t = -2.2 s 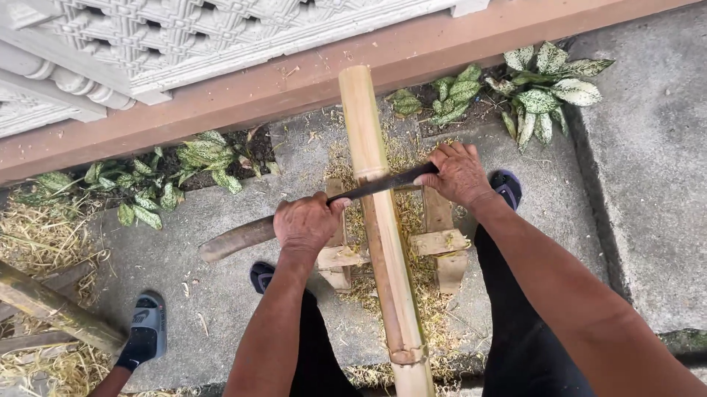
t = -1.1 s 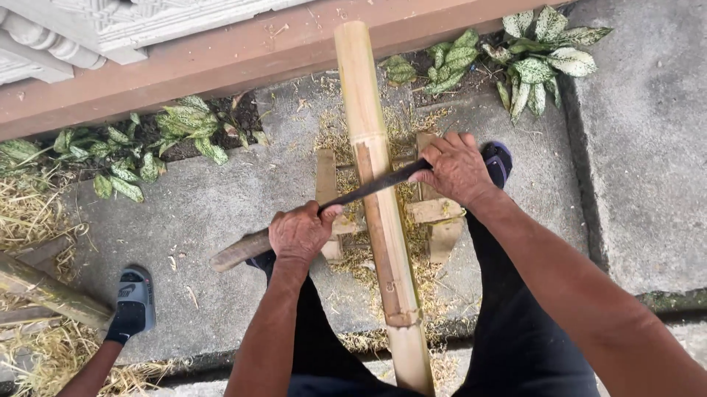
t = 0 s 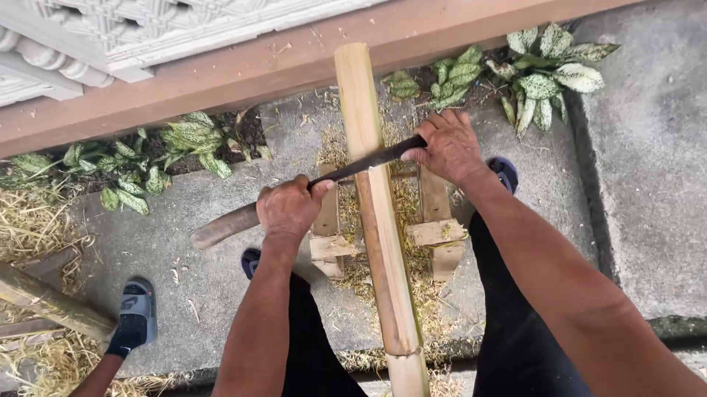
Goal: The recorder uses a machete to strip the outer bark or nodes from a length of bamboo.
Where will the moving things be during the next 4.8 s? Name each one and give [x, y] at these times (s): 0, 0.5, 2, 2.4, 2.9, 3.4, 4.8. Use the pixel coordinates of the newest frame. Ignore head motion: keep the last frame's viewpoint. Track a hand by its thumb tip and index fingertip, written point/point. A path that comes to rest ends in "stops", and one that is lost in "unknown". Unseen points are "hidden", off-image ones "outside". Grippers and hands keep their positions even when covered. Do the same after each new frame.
machete with wooden handle: [323, 183] [340, 286] [360, 356] [357, 350] [360, 357] [346, 336] [345, 333]
left hand: [333, 191]/[308, 211] [351, 287]/[325, 305] [367, 351]/[341, 354] [363, 352]/[339, 357] [364, 354]/[340, 358] [356, 339]/[333, 345] [361, 339]/[336, 352]
right hand: [404, 167]/[423, 153] [426, 261]/[437, 237] [445, 338]/[463, 318] [442, 336]/[460, 317] [446, 339]/[460, 318] [437, 322]/[451, 301] [438, 312]/[450, 292]

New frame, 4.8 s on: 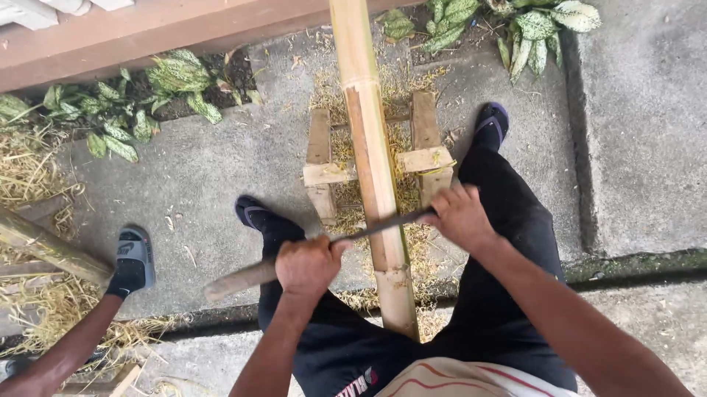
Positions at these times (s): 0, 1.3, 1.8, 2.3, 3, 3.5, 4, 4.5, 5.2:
machete with wooden handle: [335, 244] [345, 268] [345, 253] [417, 207] [338, 129] [341, 119] [334, 109] [328, 112] [336, 118]
left hand: [349, 245]/[326, 259] [352, 261]/[331, 271] [350, 252]/[330, 257] unknown
right hand: [423, 227]/[436, 209] [429, 249]/[441, 231] [430, 231]/[440, 215] [452, 198]/[451, 184] [430, 108]/[442, 85] [426, 83]/[440, 60] [426, 108]/[436, 86] [424, 110]/[429, 92] [428, 103]/[426, 91]

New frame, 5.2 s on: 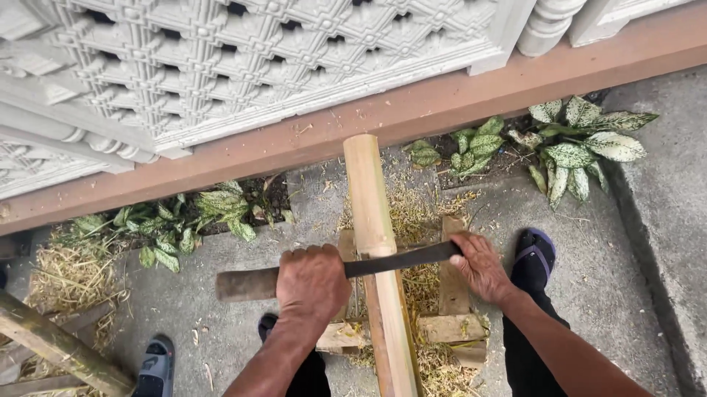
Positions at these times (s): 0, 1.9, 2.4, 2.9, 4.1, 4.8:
machete with wooden handle: [353, 269] hidden hidden outside outside outside
right hand: [450, 252]/[448, 229] [394, 207]/[408, 167] outside/[417, 388] [497, 380]/[512, 358] outside outside

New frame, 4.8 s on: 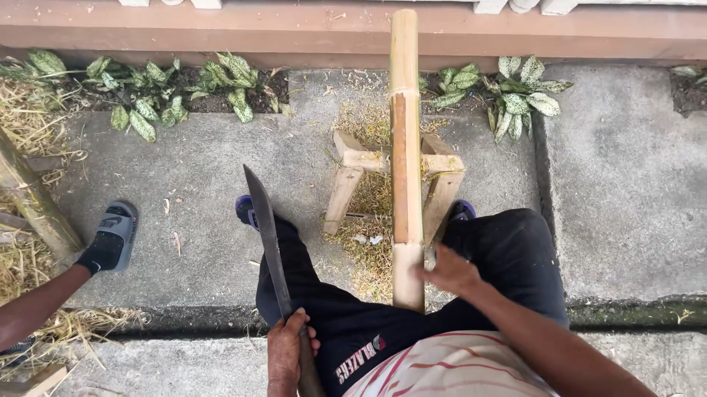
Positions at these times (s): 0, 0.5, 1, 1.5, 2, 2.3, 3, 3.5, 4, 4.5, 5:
machete with wooden handle: [278, 281] [281, 278] [273, 295] [265, 283] [253, 263] [277, 247] [286, 237] [339, 203] [368, 147] [363, 134] [361, 134]
shaved bamboo pole: [407, 160] [411, 173] [418, 163] [407, 185] [410, 181] [414, 184] [410, 185] [404, 184] stops
left hand: [301, 311]/[307, 322] [305, 316]/[308, 327] [294, 349]/[297, 361] [266, 331]/[269, 341] [248, 309]/[252, 319] [277, 285]/[276, 297] [287, 275]/[285, 286] [339, 242]/[341, 243] [362, 155]/[349, 171] [357, 137]/[340, 149] [355, 137]/[338, 151]
right hand: [414, 270]/[438, 250] [411, 241]/[431, 226] [392, 254]/[429, 234] [404, 274]/[416, 251] [404, 266]/[422, 240] [406, 268]/[430, 238] [405, 261]/[423, 236] [403, 262]/[425, 240] [425, 125]/[428, 92] [422, 118]/[439, 109] [419, 119]/[436, 110]

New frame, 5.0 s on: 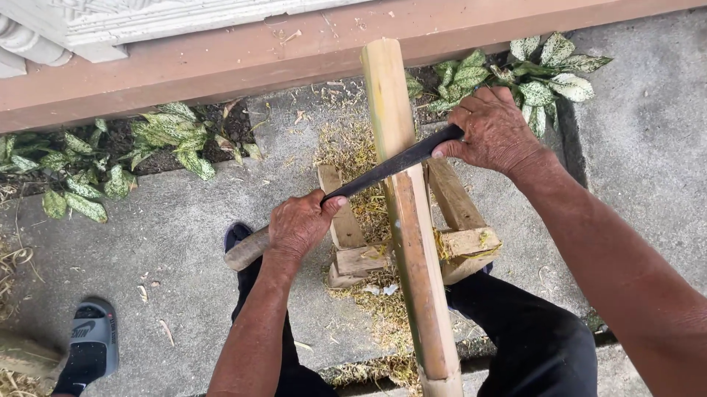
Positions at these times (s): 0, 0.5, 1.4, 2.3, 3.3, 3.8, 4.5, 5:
machete with wooden handle: [350, 189] [354, 184] [360, 239] [378, 352] [360, 188] [376, 282] [380, 284] [360, 186]
left hand: [344, 199]/[323, 210] [345, 194]/[322, 204] [352, 249]/[329, 254] [368, 356]/[343, 367] [358, 196]/[332, 205] [374, 289]/[347, 295] [379, 292]/[351, 296] [358, 194]/[330, 201]
right hand: [434, 158]/[455, 130] [436, 160]/[455, 133] [443, 220]/[465, 196] [466, 339]/[483, 314] [446, 167]/[463, 141] [462, 263]/[481, 237] [468, 267]/[481, 242] [447, 169]/[464, 141]

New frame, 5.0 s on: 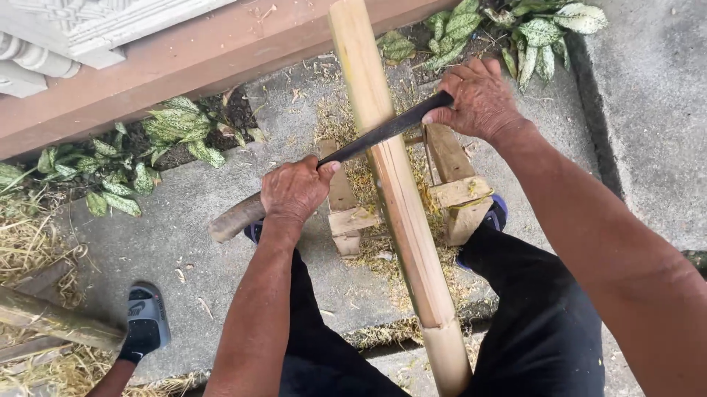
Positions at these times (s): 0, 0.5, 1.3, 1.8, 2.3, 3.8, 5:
machete with wooden handle: [340, 156] [393, 329] [335, 161] [378, 309] [345, 176] [362, 226] [376, 270]
left hand: [336, 162]/[315, 174] [388, 331]/[364, 339] [330, 170]/[310, 183] [373, 316]/[349, 323] [343, 185]/[322, 197] [358, 232]/[337, 240] [378, 274]/[354, 284]
right hand: [425, 128]/[444, 98] [484, 310]/[501, 283] [412, 130]/[437, 101] [466, 294]/[480, 266] [432, 146]/[461, 130] [446, 205]/[465, 178] [467, 247]/[484, 220]

